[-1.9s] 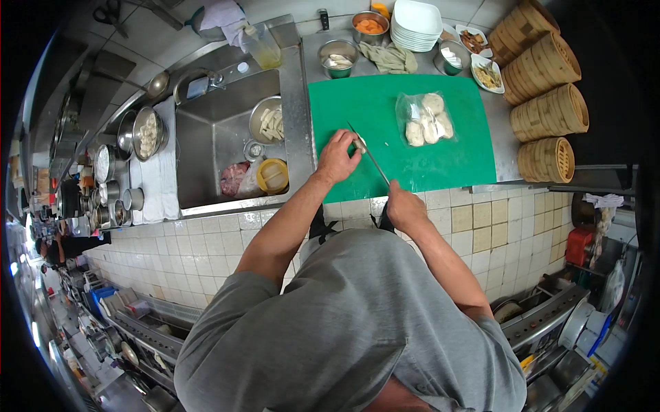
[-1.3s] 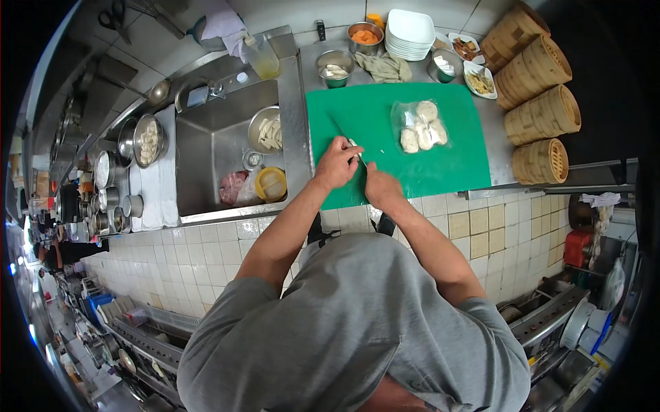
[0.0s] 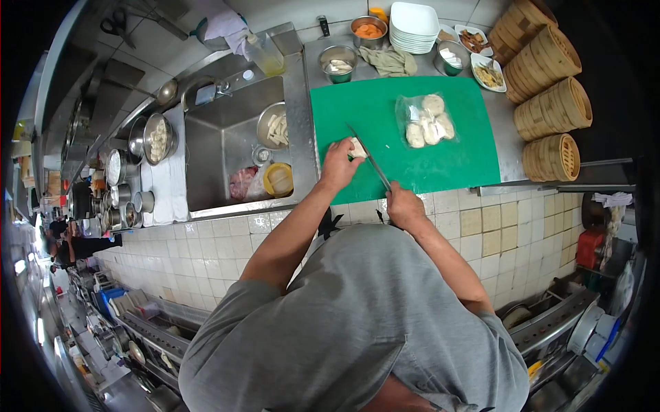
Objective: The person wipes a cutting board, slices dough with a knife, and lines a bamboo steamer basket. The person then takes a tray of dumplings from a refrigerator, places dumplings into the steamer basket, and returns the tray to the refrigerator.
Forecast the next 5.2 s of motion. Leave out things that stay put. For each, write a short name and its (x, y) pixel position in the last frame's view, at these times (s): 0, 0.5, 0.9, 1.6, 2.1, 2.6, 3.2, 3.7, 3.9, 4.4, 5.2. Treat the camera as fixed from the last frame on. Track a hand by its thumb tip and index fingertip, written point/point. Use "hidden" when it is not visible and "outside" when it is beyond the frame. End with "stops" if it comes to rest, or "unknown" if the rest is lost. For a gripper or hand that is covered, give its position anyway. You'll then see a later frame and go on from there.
black-handled chef's knife: (375, 167) (375, 169) (377, 170) (374, 173) (394, 190) (445, 192) (458, 209) (431, 189) (401, 177) (385, 168) (421, 175)
small piece of white dough: (357, 148) (356, 150) (356, 150) (356, 150) (367, 160) (343, 79) (339, 63) (339, 63) (339, 63) hidden hidden
round white dough bun: (415, 136) (415, 136) (415, 136) (415, 136) (415, 136) (415, 136) (420, 144) (372, 138) (358, 138) (362, 148) (381, 147)
left hand: (362, 158)/(351, 146) (357, 160)/(354, 145) (354, 156)/(352, 146) (351, 155)/(351, 148) (357, 159)/(367, 154) (342, 82)/(344, 73) (425, 135)/(416, 110) (372, 138)/(368, 129) (362, 141)/(352, 130) (364, 153)/(360, 139) (383, 151)/(384, 127)
right hand: (389, 191)/(393, 190) (390, 195)/(395, 193) (396, 197)/(401, 195) (398, 202)/(396, 195) (419, 221)/(421, 213) (456, 229)/(460, 229) (461, 240)/(465, 241) (441, 220)/(445, 219) (408, 197)/(411, 195) (399, 192)/(403, 189) (431, 203)/(434, 201)

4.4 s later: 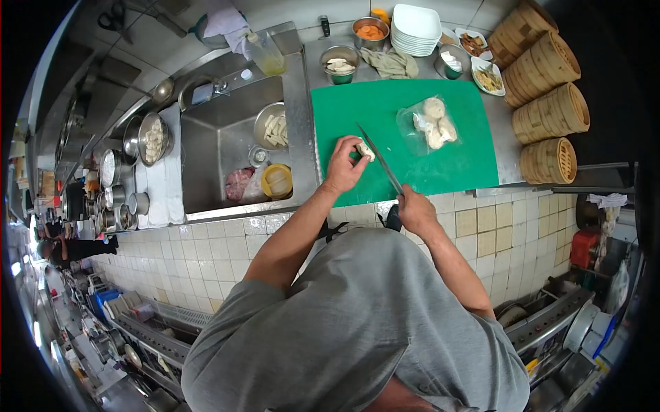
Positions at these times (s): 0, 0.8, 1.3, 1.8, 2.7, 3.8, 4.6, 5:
black-handled chef's knife: (388, 171) (423, 179) (393, 177) (396, 178) (394, 178) (363, 134) (459, 181) (458, 193)
round white dough bun: (364, 150) (384, 150) (365, 148) (369, 146) (370, 145) (368, 141) (378, 140) (382, 134)
left hand: (367, 155)/(363, 141) (385, 154)/(386, 130) (368, 157)/(360, 142) (372, 149)/(365, 139) (370, 148)/(366, 138) (373, 148)/(368, 134) (381, 152)/(372, 137) (377, 143)/(375, 127)
right hand: (401, 195)/(405, 192) (433, 207)/(436, 204) (408, 203)/(412, 202) (413, 208)/(418, 206) (418, 216)/(417, 207) (379, 164)/(381, 158) (458, 200)/(458, 194) (457, 214)/(458, 209)

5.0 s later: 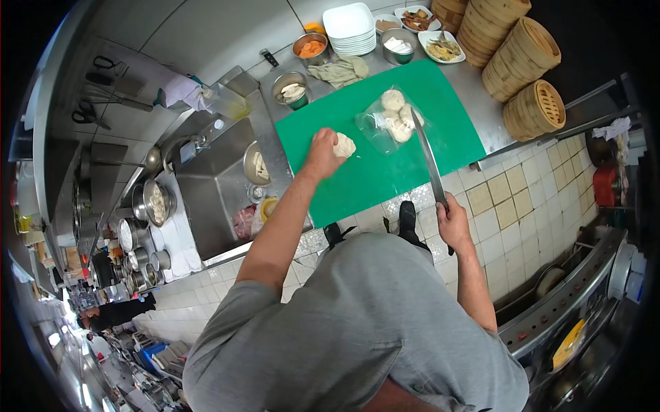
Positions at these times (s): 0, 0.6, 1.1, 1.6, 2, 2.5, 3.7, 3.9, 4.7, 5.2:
black-handled chef's knife: (435, 180) (382, 185) (353, 175) (355, 176) (355, 174) (354, 169) (376, 199) (366, 188) (378, 201) (372, 202)
round white dough bun: (343, 145) (335, 171) (335, 170) (338, 171) (342, 177) (344, 175) stops
left hand: (342, 156)/(334, 141) (336, 182)/(329, 166) (339, 181)/(327, 172) (346, 181)/(333, 156) (339, 187)/(336, 163) (345, 186)/(336, 165) (334, 176)/(340, 166) (334, 176)/(341, 166) (333, 178)/(335, 168) (334, 177)/(336, 169)
right hand: (439, 202)/(440, 196) (396, 206)/(398, 201) (366, 194)/(370, 189) (369, 195)/(372, 189) (371, 194)/(374, 190) (370, 189)/(373, 183) (397, 223)/(399, 216) (391, 213)/(389, 206) (404, 231)/(408, 226) (399, 232)/(399, 222)

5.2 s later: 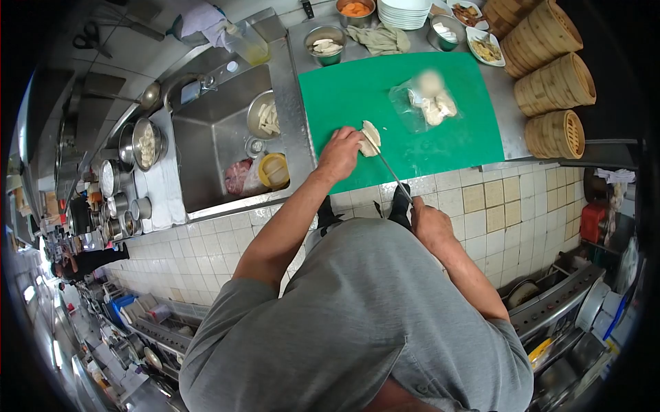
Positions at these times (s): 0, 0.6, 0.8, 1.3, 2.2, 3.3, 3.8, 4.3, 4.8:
black-handled chef's knife: (396, 178) (379, 159) (384, 168) (392, 175) (381, 171) (394, 184) (389, 125) (364, 117) (364, 117)
round white dough bun: (369, 139) (368, 140) (369, 139) (369, 139) (369, 138) (365, 144) (333, 42) (327, 42) (327, 42)
bamboo steamer basket: (568, 135) (568, 135) (568, 135) (568, 135) (568, 135) (568, 135) (568, 135) (568, 135) (545, 132)
left hand: (359, 144)/(362, 136) (356, 146)/(369, 136) (354, 147)/(370, 137) (359, 144)/(360, 139) (363, 153)/(373, 142) (369, 150)/(368, 120) (336, 42)/(332, 21) (382, 132)/(380, 112) (408, 133)/(406, 106)
right hand: (419, 215)/(419, 205) (401, 193)/(401, 184) (406, 201)/(407, 193) (413, 210)/(416, 203) (401, 203)/(402, 194) (406, 197)/(405, 204) (401, 144)/(399, 144) (437, 139)/(445, 120) (547, 159)/(553, 153)

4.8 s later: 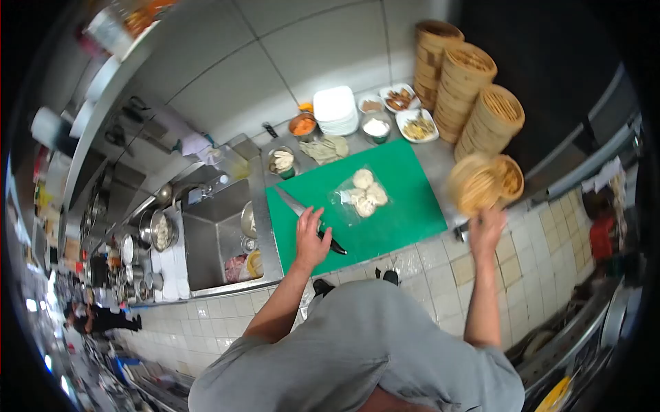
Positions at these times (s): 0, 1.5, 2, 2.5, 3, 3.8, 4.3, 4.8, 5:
bamboo steamer basket: (476, 186) (417, 205) stops
thin translucent steamer liner: hidden hidden hidden hidden (377, 114) (420, 204) stops

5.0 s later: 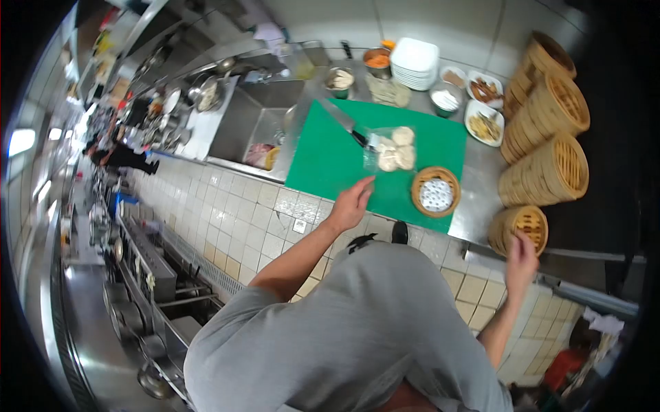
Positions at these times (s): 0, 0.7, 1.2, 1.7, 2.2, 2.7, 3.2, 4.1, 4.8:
refrigerator door: hidden (575, 323) (588, 370) (590, 349) (581, 326) stops
clear tray of pink dumplings: hidden hidden (618, 320) (609, 250) (621, 282) (624, 295) (601, 350) (401, 379) (219, 276)
green plastic tray: hidden hidden (555, 185) (555, 185) (555, 187) (555, 188) (556, 190) (518, 314) (323, 190)
left hand: (368, 191)/(372, 177) (328, 298)/(327, 288) (522, 286)/(519, 273) (567, 188)/(563, 184) (567, 224)/(566, 223) (568, 238)/(565, 235) (529, 324)/(532, 318) (359, 355)/(361, 347) (225, 304)/(225, 288)

